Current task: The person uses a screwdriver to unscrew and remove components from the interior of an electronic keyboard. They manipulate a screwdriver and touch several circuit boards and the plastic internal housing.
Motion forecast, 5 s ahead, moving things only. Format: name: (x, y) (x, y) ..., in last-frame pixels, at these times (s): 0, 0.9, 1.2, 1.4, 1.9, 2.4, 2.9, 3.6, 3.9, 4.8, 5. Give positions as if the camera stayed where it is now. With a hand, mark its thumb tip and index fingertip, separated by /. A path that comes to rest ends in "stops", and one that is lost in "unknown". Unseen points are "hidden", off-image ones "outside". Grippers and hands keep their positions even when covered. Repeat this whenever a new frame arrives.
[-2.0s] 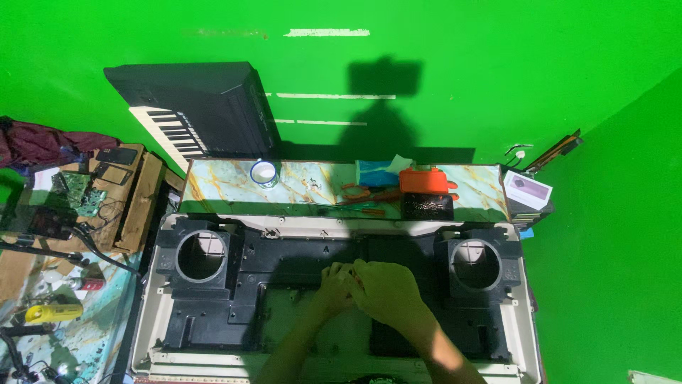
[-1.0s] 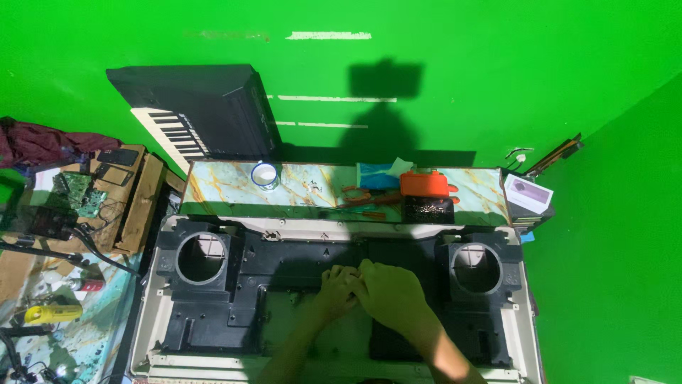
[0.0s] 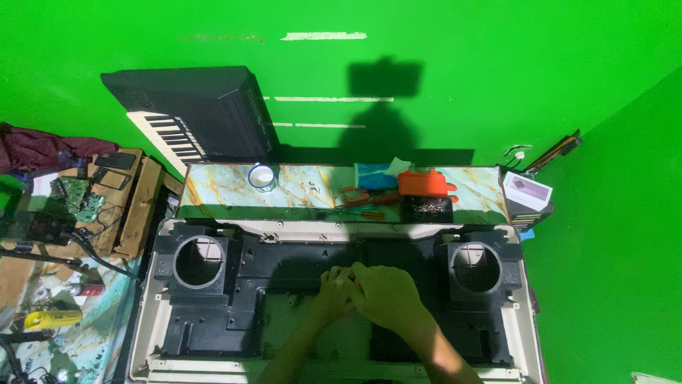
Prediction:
right hand: (351, 285)/(360, 283) (349, 285)/(356, 280) (351, 280)/(356, 275) (352, 278)/(357, 271) (352, 279)/(360, 276) (352, 284)/(356, 278) (346, 281)/(355, 277) (350, 285)/(360, 280) (349, 285)/(356, 272) stops

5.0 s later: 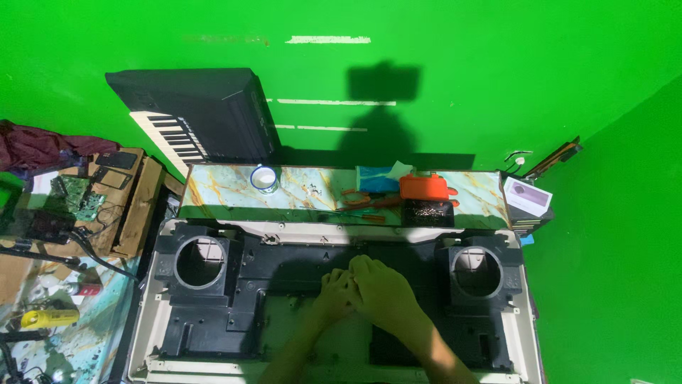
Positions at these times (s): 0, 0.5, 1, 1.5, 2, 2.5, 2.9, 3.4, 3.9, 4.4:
long orange-handled screwdriver: hidden (350, 283) (351, 275) (394, 299) (411, 308) (415, 321) stops
left hand: (362, 303)/(363, 279) (364, 299)/(362, 282) (364, 293)/(362, 277) (359, 285)/(355, 275) (352, 305)/(346, 297) (361, 319)/(357, 311) (361, 325)/(358, 315) (363, 326)/(361, 316) (362, 326)/(360, 317) (363, 316)/(363, 306)
right hand: (350, 284)/(355, 273) (348, 297)/(349, 275) (354, 284)/(345, 263) (358, 298)/(342, 272) (374, 313)/(365, 294) (375, 328)/(367, 311) (373, 331)/(366, 314) (373, 331)/(369, 316) (371, 331)/(369, 315) (370, 324)/(369, 309)

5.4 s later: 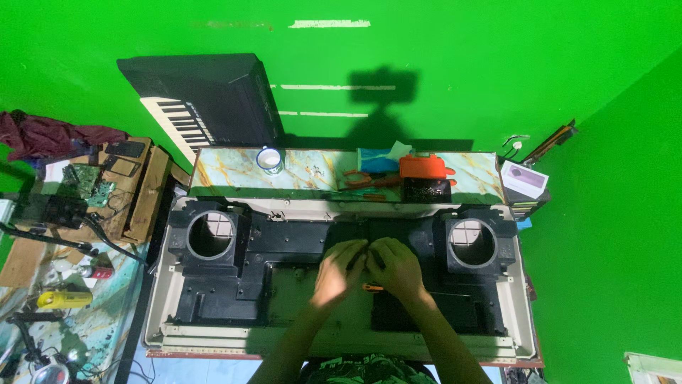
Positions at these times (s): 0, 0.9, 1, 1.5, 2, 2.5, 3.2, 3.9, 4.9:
left hand: (362, 259)/(361, 244) (397, 245)/(395, 223) (406, 244)/(405, 222) (433, 241)/(432, 218) (427, 218)/(425, 199) (421, 209)/(417, 183) (415, 212)/(412, 191) (422, 206)/(419, 189) (421, 214)/(416, 194)
right hand: (370, 256)/(372, 246) (424, 238)/(429, 233) (435, 236)/(440, 230) (463, 226)/(468, 219) (456, 211)/(460, 207) (446, 199)/(450, 193) (431, 201)/(434, 193) (434, 202)/(435, 194) (441, 208)/(443, 198)

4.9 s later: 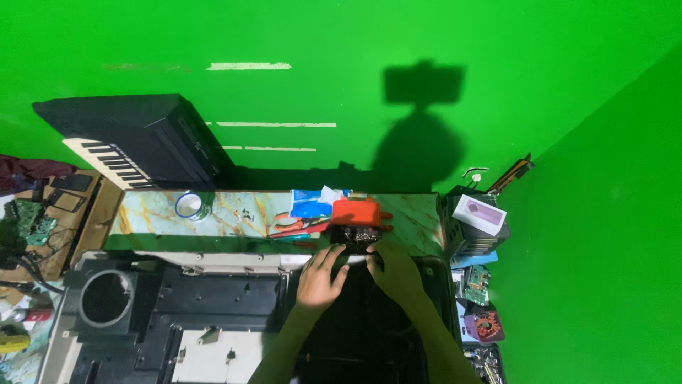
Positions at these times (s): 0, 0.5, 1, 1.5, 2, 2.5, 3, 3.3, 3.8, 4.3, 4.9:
long orange-handled screwdriver: (339, 361) (339, 361) (339, 361) (339, 361) (327, 358) (328, 361) (339, 367) (346, 373) (330, 357) (331, 382) outside
left hand: (345, 267)/(342, 245) (349, 313)/(346, 290) (353, 353)/(350, 330) (345, 360)/(350, 338) (343, 353)/(351, 340) (341, 357)/(354, 344) (343, 352)/(353, 341) (353, 352)/(357, 340) (337, 337)/(331, 322) (328, 333)/(331, 322) (329, 341)/(330, 328)
right hand: (369, 259)/(372, 249) (374, 306)/(375, 293) (371, 350)/(372, 340) (363, 362)/(362, 349) (361, 362)/(359, 350) (360, 358)/(359, 349) (359, 356)/(363, 350) (358, 366)/(357, 355) (345, 383)/(342, 373) (346, 382)/outside (322, 364)/(326, 353)

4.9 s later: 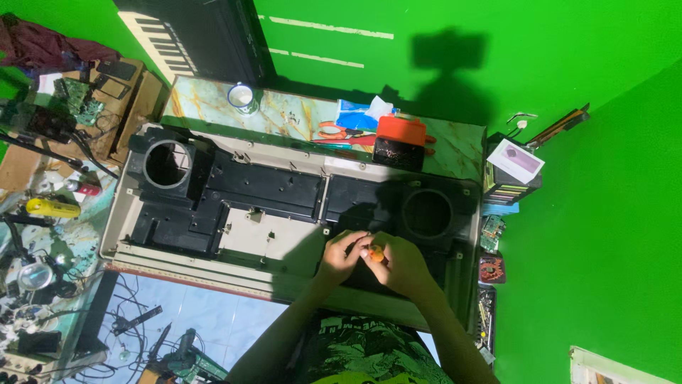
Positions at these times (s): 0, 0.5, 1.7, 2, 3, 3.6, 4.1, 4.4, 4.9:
long orange-handled screwdriver: (375, 253) (360, 224) (355, 197) (351, 193) (338, 198) (335, 201) (330, 211) stops
left hand: (363, 243)/(365, 232) (337, 222)/(338, 216) (326, 209)/(327, 203) (324, 207)/(326, 202) (323, 216)/(329, 212) (325, 214)/(331, 211) (330, 222)/(335, 211) stops
right hand: (362, 254)/(365, 247) (352, 228)/(353, 221) (349, 203)/(351, 197) (344, 201)/(348, 195) (332, 208)/(336, 202) (331, 211)/(335, 206) (323, 214)/(326, 208) (321, 217)/(330, 199) (318, 209)/(326, 198)

